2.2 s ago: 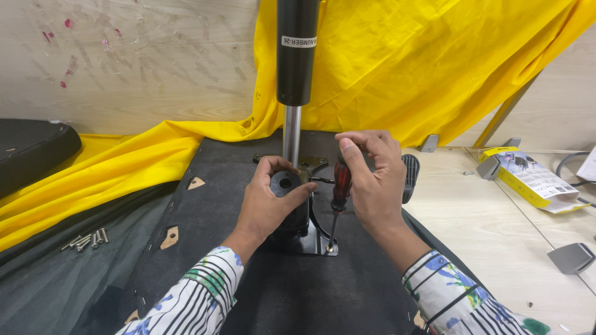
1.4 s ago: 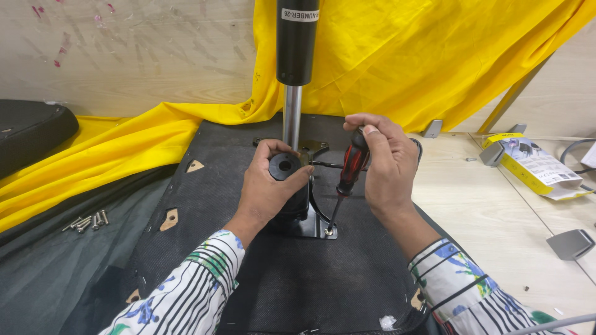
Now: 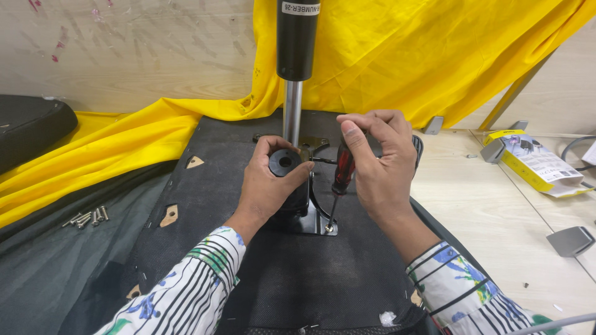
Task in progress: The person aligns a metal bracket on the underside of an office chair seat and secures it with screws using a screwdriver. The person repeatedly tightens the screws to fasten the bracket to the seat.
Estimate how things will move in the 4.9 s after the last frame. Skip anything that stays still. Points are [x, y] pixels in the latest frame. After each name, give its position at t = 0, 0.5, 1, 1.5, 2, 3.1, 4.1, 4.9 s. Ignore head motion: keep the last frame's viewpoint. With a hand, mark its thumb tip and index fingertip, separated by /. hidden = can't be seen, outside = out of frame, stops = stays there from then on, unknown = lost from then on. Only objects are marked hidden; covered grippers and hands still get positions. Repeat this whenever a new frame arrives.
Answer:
right hand: [350, 130]/[344, 126] [357, 129]/[350, 125] [345, 128]/[348, 128] [349, 130]/[343, 123] [352, 129]/[355, 124] [354, 127]/[351, 121] [367, 129]/[360, 115] [376, 134]/[359, 122]

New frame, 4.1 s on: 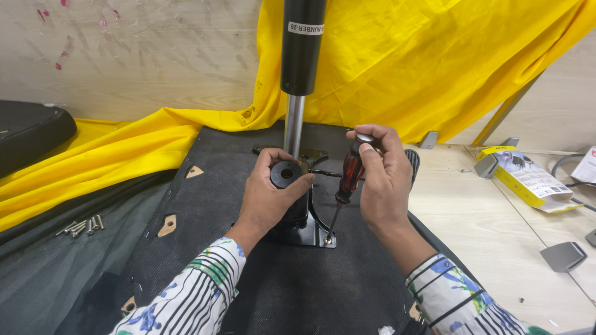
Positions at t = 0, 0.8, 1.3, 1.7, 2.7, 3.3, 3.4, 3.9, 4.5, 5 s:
right hand: [367, 143]/[359, 129] [374, 148]/[358, 136] [350, 146]/[350, 141] [365, 142]/[349, 137] [353, 145]/[350, 136] [353, 146]/[350, 135] [352, 147]/[350, 135] [354, 145]/[350, 134] [351, 147]/[348, 136] [345, 148]/[342, 136]

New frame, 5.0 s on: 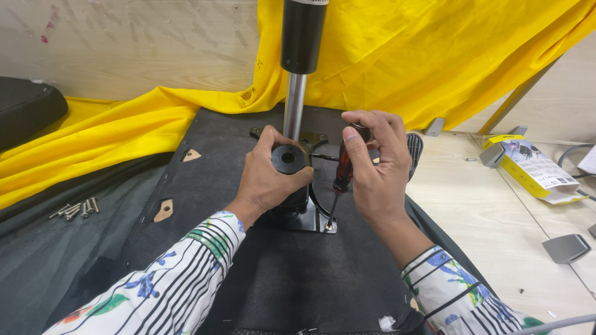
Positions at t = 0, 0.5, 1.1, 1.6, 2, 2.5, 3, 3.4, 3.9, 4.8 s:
red and black screwdriver: [343, 174] [345, 173] [348, 175] [358, 176] [350, 170] [348, 172] [352, 174] [350, 177] [341, 178] [342, 178]
right hand: [348, 132]/[346, 119] [352, 129]/[353, 120] [368, 134]/[357, 117] [389, 127]/[376, 122] [361, 122]/[356, 114] [354, 125]/[348, 116] [371, 120]/[367, 118] [363, 131]/[363, 123] [348, 126]/[357, 125] [356, 118]/[353, 125]

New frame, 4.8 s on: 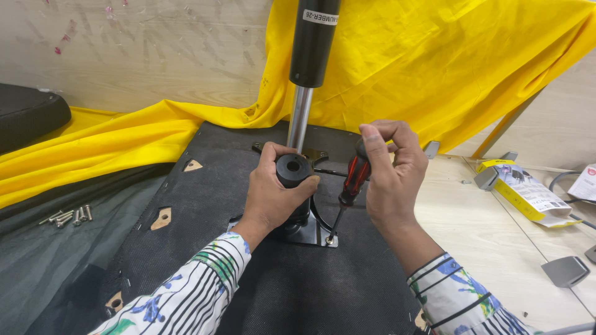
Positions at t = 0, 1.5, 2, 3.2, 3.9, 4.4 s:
left hand: [317, 180]/[295, 157] [317, 180]/[294, 158] [315, 180]/[294, 158] [304, 219]/[282, 214] [325, 240]/[320, 210] [330, 240]/[328, 233]
right hand: [368, 129]/[364, 136] [372, 130]/[361, 123] [365, 130]/[361, 128] [376, 132]/[364, 126] [373, 132]/[361, 121] [370, 135]/[369, 127]

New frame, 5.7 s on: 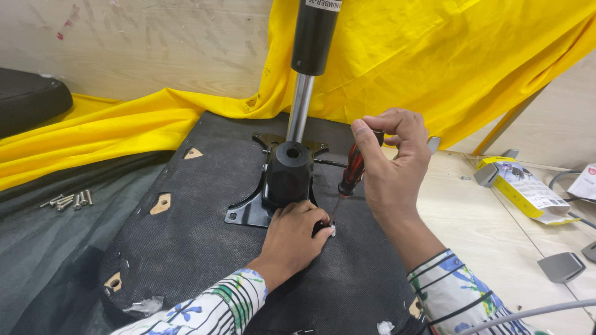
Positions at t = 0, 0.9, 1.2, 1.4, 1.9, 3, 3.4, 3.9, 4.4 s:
right hand: [361, 125]/[368, 128] [379, 125]/[362, 119] [357, 124]/[356, 121] [374, 125]/[360, 118] [366, 120]/[363, 116] [361, 128]/[352, 125] [353, 125]/[355, 128] [351, 126]/[346, 123] [379, 125]/[362, 124]

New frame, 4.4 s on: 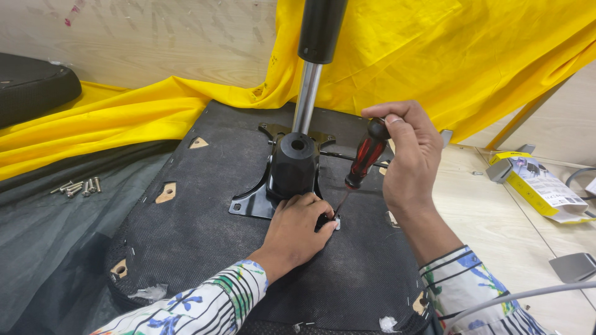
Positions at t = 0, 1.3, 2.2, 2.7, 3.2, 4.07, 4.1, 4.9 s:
right hand: [390, 114]/[372, 113] [393, 116]/[373, 116] [368, 121]/[362, 115] [372, 113]/[363, 106] [375, 113]/[378, 121] [371, 114]/[368, 102] [375, 115]/[370, 101] [395, 113]/[372, 114]

